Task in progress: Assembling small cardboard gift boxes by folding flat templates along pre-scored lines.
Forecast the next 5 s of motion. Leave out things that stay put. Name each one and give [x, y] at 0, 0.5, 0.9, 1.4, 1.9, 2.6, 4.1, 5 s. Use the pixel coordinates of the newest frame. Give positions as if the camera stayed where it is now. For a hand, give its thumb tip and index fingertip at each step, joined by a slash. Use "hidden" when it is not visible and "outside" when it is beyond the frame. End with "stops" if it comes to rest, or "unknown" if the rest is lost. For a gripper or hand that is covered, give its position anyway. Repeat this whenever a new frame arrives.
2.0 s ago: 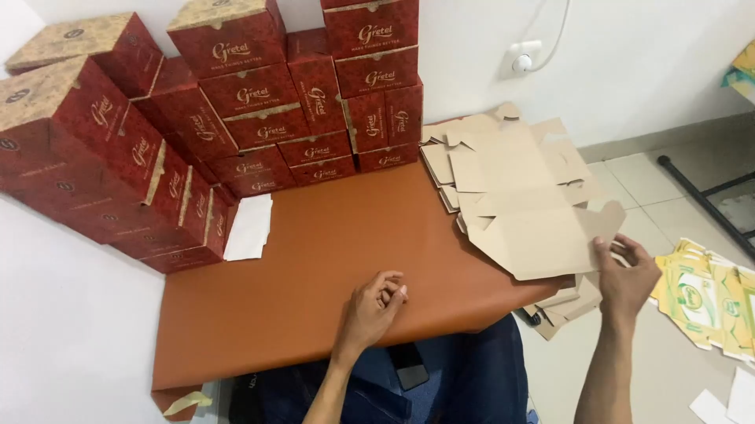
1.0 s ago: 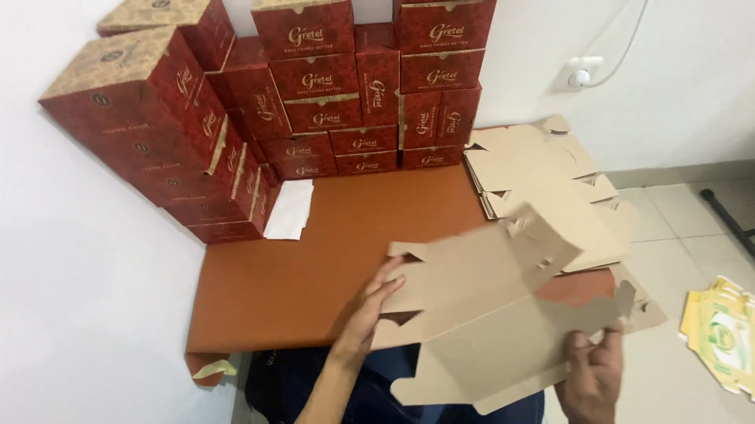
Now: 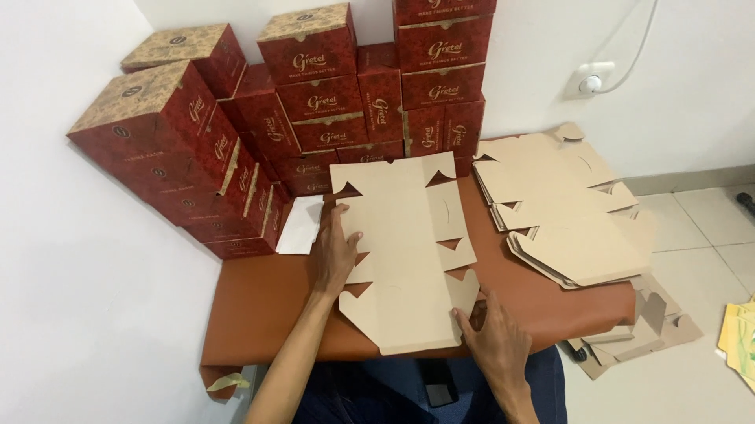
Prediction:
left hand: [358, 237]/[348, 207] [373, 269]/[360, 244] [376, 306]/[360, 272] [374, 305]/[359, 277] [355, 295]/[341, 284] [411, 324]/[392, 291] [393, 325]/[377, 304] [395, 326]/[375, 304]
right hand: [457, 312]/[481, 295] [455, 299]/[476, 265] [460, 296]/[485, 261] [428, 307]/[424, 285] [428, 307]/[420, 298] [424, 312]/[419, 288] [424, 324]/[427, 308] [427, 306]/[427, 294]

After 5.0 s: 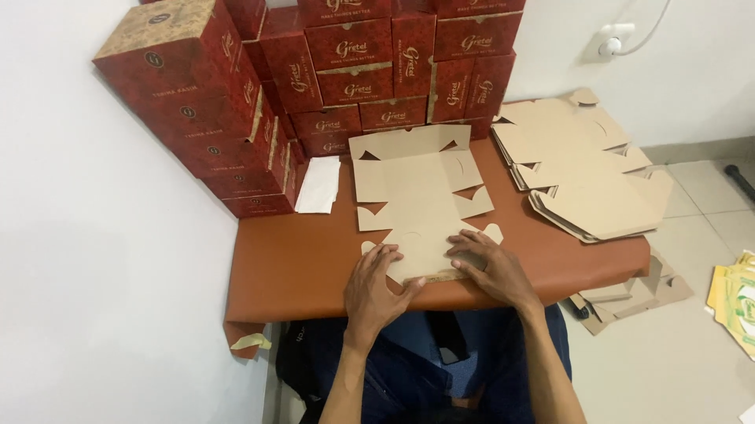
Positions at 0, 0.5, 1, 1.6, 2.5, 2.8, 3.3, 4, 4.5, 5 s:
cardboard gift box template: [422, 206] [426, 209] [425, 212] [422, 208] [442, 212] [428, 203] [428, 202] [428, 207] [429, 205] [431, 198]
left hand: [425, 280]/[401, 260] [428, 300]/[407, 263] [430, 303]/[407, 263] [433, 301]/[409, 261] [433, 305]/[417, 262] [426, 301]/[407, 260] [407, 261]/[401, 248] [408, 263]/[404, 246] [409, 261]/[403, 242] [398, 224]/[377, 199]
right hand: [451, 263]/[450, 252] [547, 257]/[542, 246] [557, 367]/[556, 365] outside [475, 164]/[473, 149] [467, 173]/[490, 163] [454, 194]/[453, 194] [450, 190]/[452, 190] [437, 215]/[439, 209] [438, 210]/[444, 208]

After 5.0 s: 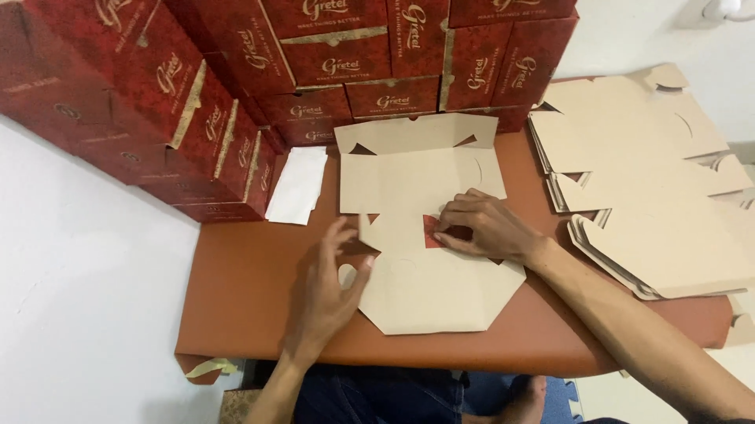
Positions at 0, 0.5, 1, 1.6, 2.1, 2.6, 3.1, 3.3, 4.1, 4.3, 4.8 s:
cardboard gift box template: [425, 224] [427, 228] [423, 227] [419, 228] [419, 229] [418, 233] [411, 200] [411, 183] [419, 192] stops
left hand: [374, 264]/[350, 224] [405, 280]/[406, 251] [400, 259]/[407, 237] [394, 250]/[388, 229] [337, 258]/[371, 238] [336, 272]/[372, 239] [335, 221]/[374, 217] [349, 223]/[357, 190] [378, 190]/[354, 147] [376, 191]/[361, 160] [391, 203]/[370, 170]
right hand: [436, 236]/[444, 233] [438, 238]/[448, 237] [436, 245]/[442, 233] [462, 237]/[471, 223] [504, 244]/[470, 232] [525, 289]/[467, 265] [492, 211]/[486, 204] [491, 172]/[492, 161] [500, 159]/[497, 153] [475, 184]/[489, 155] [439, 221]/[429, 190]

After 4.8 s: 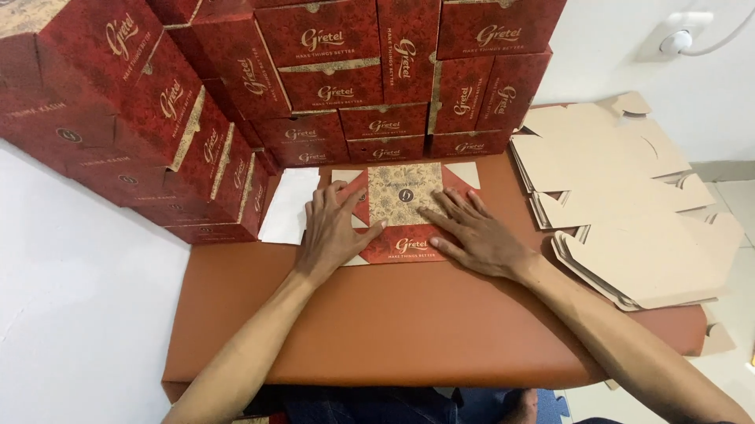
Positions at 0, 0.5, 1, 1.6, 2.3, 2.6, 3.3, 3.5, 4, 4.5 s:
left hand: [385, 224]/[364, 192] [392, 226]/[365, 189] [392, 227]/[366, 186] [377, 221]/[363, 185] [355, 248]/[381, 238] [344, 253]/[381, 247] [364, 250]/[377, 249] [372, 252]/[375, 248] [382, 263]/[376, 249] [369, 231]/[355, 214]
right hand: [432, 240]/[421, 211] [431, 235]/[423, 209] [452, 212]/[455, 182] [459, 206]/[474, 174] [477, 235]/[450, 239] [469, 248]/[448, 248] [458, 228]/[449, 226] [448, 241]/[441, 231] [445, 242]/[440, 239] [450, 227]/[453, 201]

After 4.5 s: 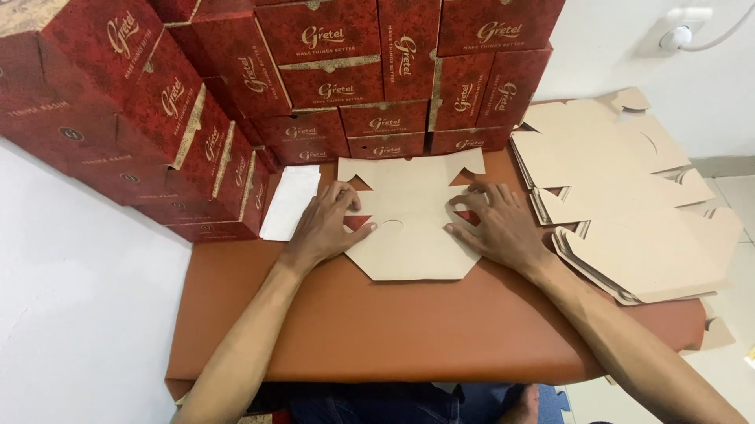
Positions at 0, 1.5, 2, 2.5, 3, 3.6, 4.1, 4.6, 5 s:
cardboard gift box template: [413, 217] [415, 267] [434, 270] [420, 266] [419, 244] [412, 232] [411, 230] [411, 222] [413, 212]
left hand: [369, 231]/[355, 215] [370, 238]/[385, 229] [390, 278]/[401, 235] [386, 269]/[396, 242] [367, 249]/[386, 232] [369, 222]/[374, 209] [374, 303]/[380, 262] [386, 280]/[392, 257] [359, 231]/[359, 222]
right hand: [449, 226]/[452, 201] [439, 284]/[415, 257] [438, 279]/[426, 238] [431, 269]/[420, 242] [450, 244]/[445, 235] [461, 247]/[457, 232] [491, 316]/[447, 256] [457, 270]/[452, 251] [462, 223]/[467, 208]

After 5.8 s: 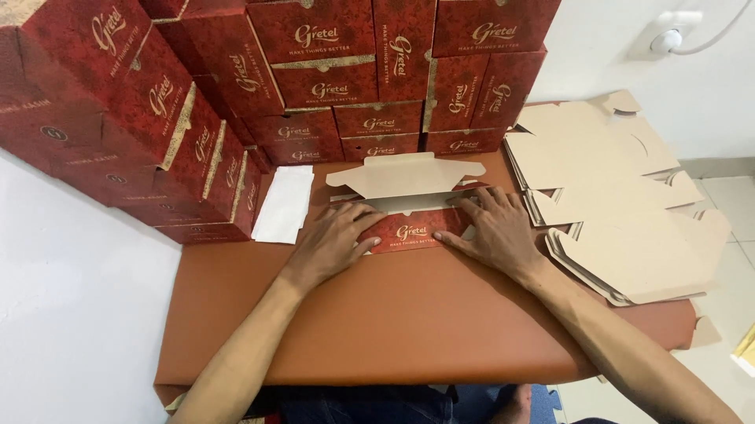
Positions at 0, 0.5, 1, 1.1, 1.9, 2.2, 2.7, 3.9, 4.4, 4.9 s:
cardboard gift box template: [407, 208] [405, 207] [411, 225] stops
left hand: [376, 240]/[382, 220] [382, 245]/[390, 219] [377, 283]/[379, 275] [378, 284]/[381, 278] [372, 282]/[385, 280] [367, 284]/[385, 281] [347, 251]/[325, 259] [403, 275]/[396, 268] [372, 275]/[364, 273] [368, 276]/[359, 277]
right hand: [440, 232]/[452, 204] [438, 228]/[453, 206] [494, 287]/[458, 255] [500, 284]/[460, 257] [472, 273]/[441, 225] [437, 285]/[422, 258] [439, 276]/[431, 269] [439, 252]/[437, 253] [427, 269]/[433, 254] [420, 258]/[430, 252]

